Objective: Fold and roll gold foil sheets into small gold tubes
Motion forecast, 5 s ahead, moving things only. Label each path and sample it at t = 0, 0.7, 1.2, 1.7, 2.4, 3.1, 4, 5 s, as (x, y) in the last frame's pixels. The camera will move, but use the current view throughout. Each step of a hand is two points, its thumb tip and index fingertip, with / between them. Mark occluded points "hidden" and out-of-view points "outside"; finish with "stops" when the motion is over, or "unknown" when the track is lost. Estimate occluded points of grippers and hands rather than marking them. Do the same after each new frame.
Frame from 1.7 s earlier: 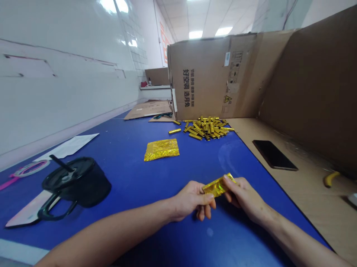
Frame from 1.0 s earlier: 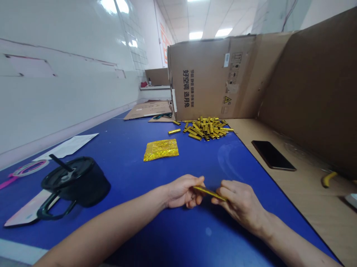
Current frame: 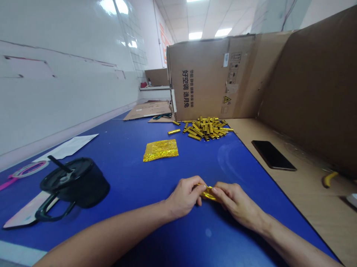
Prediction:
folded gold foil strip: (209, 194) (210, 193) (207, 188) (205, 188) (210, 205) (205, 181) (212, 181) (209, 179)
left hand: (206, 185)/(205, 192) (208, 187)/(206, 194) (202, 178)/(201, 187) (203, 177)/(201, 185) (207, 189)/(206, 196) (214, 186)/(211, 192) (215, 191)/(204, 190) (204, 175)/(198, 178)
right hand: (213, 187)/(219, 203) (209, 197)/(213, 208) (216, 184)/(220, 204) (212, 191)/(219, 205) (207, 199)/(214, 215) (209, 190)/(206, 204) (216, 182)/(222, 197) (215, 186)/(221, 197)

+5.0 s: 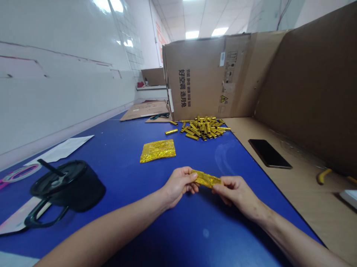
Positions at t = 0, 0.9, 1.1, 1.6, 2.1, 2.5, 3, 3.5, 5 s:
folded gold foil strip: (206, 179) (206, 185) (206, 185) (206, 187) (207, 192) (205, 186) (207, 179) (207, 180) (205, 185)
left hand: (201, 175)/(196, 178) (202, 177)/(194, 178) (201, 175)/(193, 176) (202, 178)/(198, 181) (205, 179)/(201, 188) (199, 173)/(196, 182) (194, 179)/(195, 174) (195, 182)/(196, 182) (197, 184)/(192, 188)
right hand: (212, 186)/(218, 197) (209, 196)/(213, 211) (211, 193)/(214, 207) (214, 187)/(224, 200) (210, 195)/(217, 205) (213, 185)/(223, 199) (219, 182)/(220, 189) (216, 185)/(214, 179) (215, 188)/(221, 195)

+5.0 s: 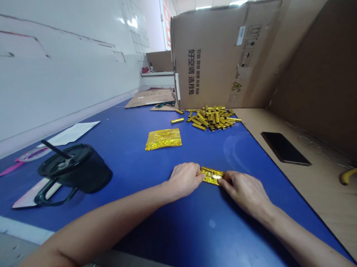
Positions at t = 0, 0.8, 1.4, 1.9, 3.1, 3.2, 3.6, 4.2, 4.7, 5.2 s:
folded gold foil strip: (211, 176) (211, 176) (214, 178) (214, 178) (210, 174) (209, 175) (210, 175) (209, 178) (204, 188) (204, 191)
left hand: (203, 175)/(198, 178) (202, 174)/(199, 174) (211, 195)/(210, 187) (213, 197)/(209, 187) (201, 185)/(207, 174) (199, 179)/(206, 174) (205, 184)/(207, 174) (205, 184)/(209, 175) (198, 183)/(213, 187) (202, 187)/(207, 189)
right hand: (222, 180)/(228, 187) (221, 178)/(227, 186) (222, 177)/(228, 186) (228, 177)/(234, 185) (204, 224)/(200, 193) (203, 231)/(197, 194) (201, 246)/(195, 194) (204, 237)/(195, 226) (218, 192)/(207, 191) (214, 186)/(212, 188)

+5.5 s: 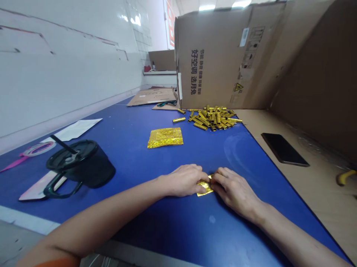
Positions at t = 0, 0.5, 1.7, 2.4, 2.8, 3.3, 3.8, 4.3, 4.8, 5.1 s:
folded gold foil strip: (205, 188) (208, 186) (208, 186) (206, 187) (208, 185) (209, 173) (210, 171) (209, 172) (215, 167) (215, 166)
left hand: (206, 191)/(207, 187) (204, 191)/(211, 184) (204, 189)/(206, 193) (203, 191)/(197, 185) (201, 184)/(202, 182) (201, 177)/(199, 172) (207, 194)/(208, 180) (214, 207)/(210, 180) (233, 203)/(219, 182) (231, 198)/(220, 179)
right hand: (214, 184)/(214, 188) (219, 185)/(215, 187) (218, 182)/(216, 184) (219, 182)/(218, 184) (220, 182)/(218, 184) (205, 205)/(201, 178) (213, 192)/(206, 174) (217, 188)/(210, 173) (222, 180)/(213, 170) (224, 179)/(215, 167)

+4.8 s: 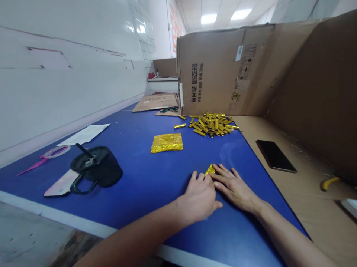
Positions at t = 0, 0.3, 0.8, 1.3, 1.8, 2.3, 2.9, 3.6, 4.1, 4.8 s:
left hand: (224, 203)/(213, 185) (223, 199)/(214, 182) (222, 204)/(215, 185) (224, 203)/(216, 178) stops

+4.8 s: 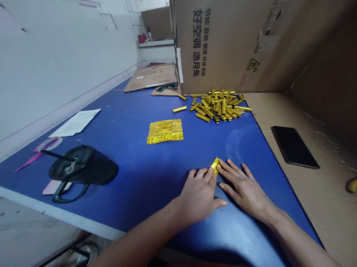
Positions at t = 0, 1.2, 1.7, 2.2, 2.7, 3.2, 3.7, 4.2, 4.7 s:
folded gold foil strip: (214, 166) (217, 172) (217, 173) (217, 173) (201, 169) (205, 178) (204, 175) (203, 172) (202, 171)
left hand: (228, 204)/(218, 175) (234, 221)/(222, 184) (236, 223)/(222, 183) (236, 225)/(221, 184) (206, 199)/(204, 182) (202, 188)/(207, 187) (221, 201)/(209, 168) (212, 207)/(200, 173) (196, 192)/(198, 165)
right hand: (222, 185)/(216, 167) (227, 186)/(217, 173) (201, 166)/(201, 150) (202, 149)/(204, 137) (206, 148)/(209, 138) (194, 159)/(196, 145) (202, 155)/(204, 144) (202, 154)/(205, 144) (201, 170)/(193, 163)

